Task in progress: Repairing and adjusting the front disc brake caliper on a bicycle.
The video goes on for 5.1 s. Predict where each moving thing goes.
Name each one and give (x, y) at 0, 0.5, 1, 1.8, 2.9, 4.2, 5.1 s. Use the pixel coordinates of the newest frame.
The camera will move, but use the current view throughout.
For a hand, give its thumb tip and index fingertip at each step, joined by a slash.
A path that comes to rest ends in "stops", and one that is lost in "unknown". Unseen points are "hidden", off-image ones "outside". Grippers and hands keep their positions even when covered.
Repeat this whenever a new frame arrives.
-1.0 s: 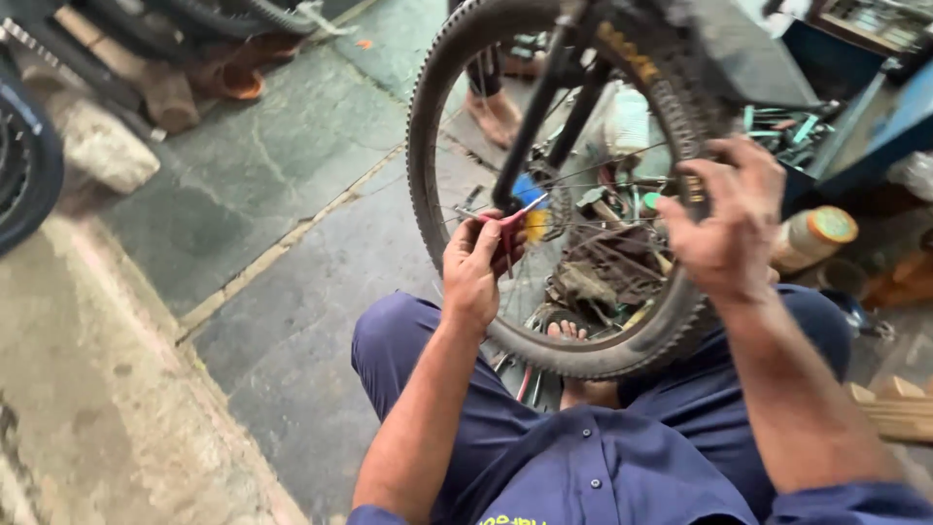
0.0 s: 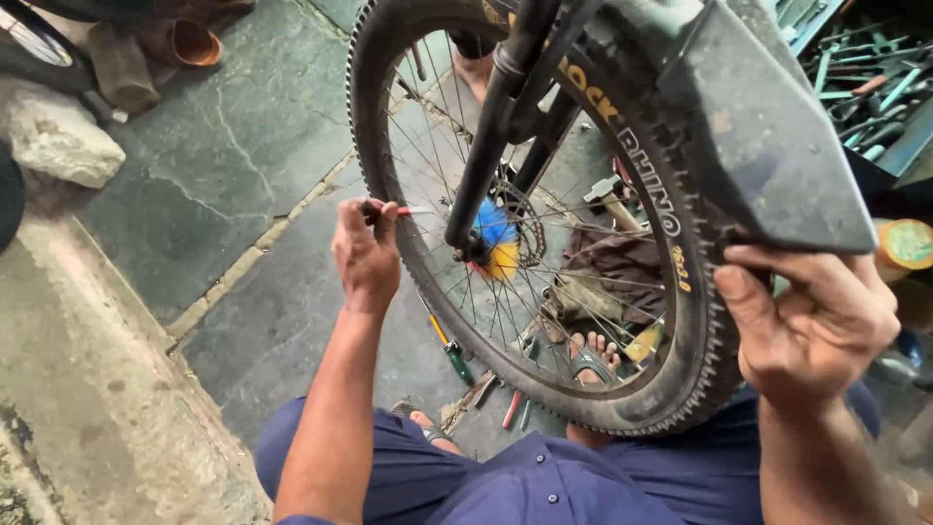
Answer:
red Y-shaped hex wrench: (391, 213) (434, 203) (432, 207) (435, 206) (429, 195) (426, 185) (428, 179)
bicycle front wheel with knobby tire: (525, 219) (542, 201) (547, 203) (535, 220) (501, 222) (518, 217) (539, 207)
left hand: (388, 204)/(368, 201) (443, 201)/(437, 195) (450, 203)/(444, 196) (453, 198)/(450, 187) (442, 200)/(441, 187) (440, 195)/(446, 179) (441, 177)/(439, 187)
right hand: (723, 269)/(742, 256) (730, 266)/(757, 261) (749, 289)/(793, 251) (697, 330)/(723, 243) (692, 309)/(706, 234) (672, 314)/(690, 214) (656, 305)/(682, 208)

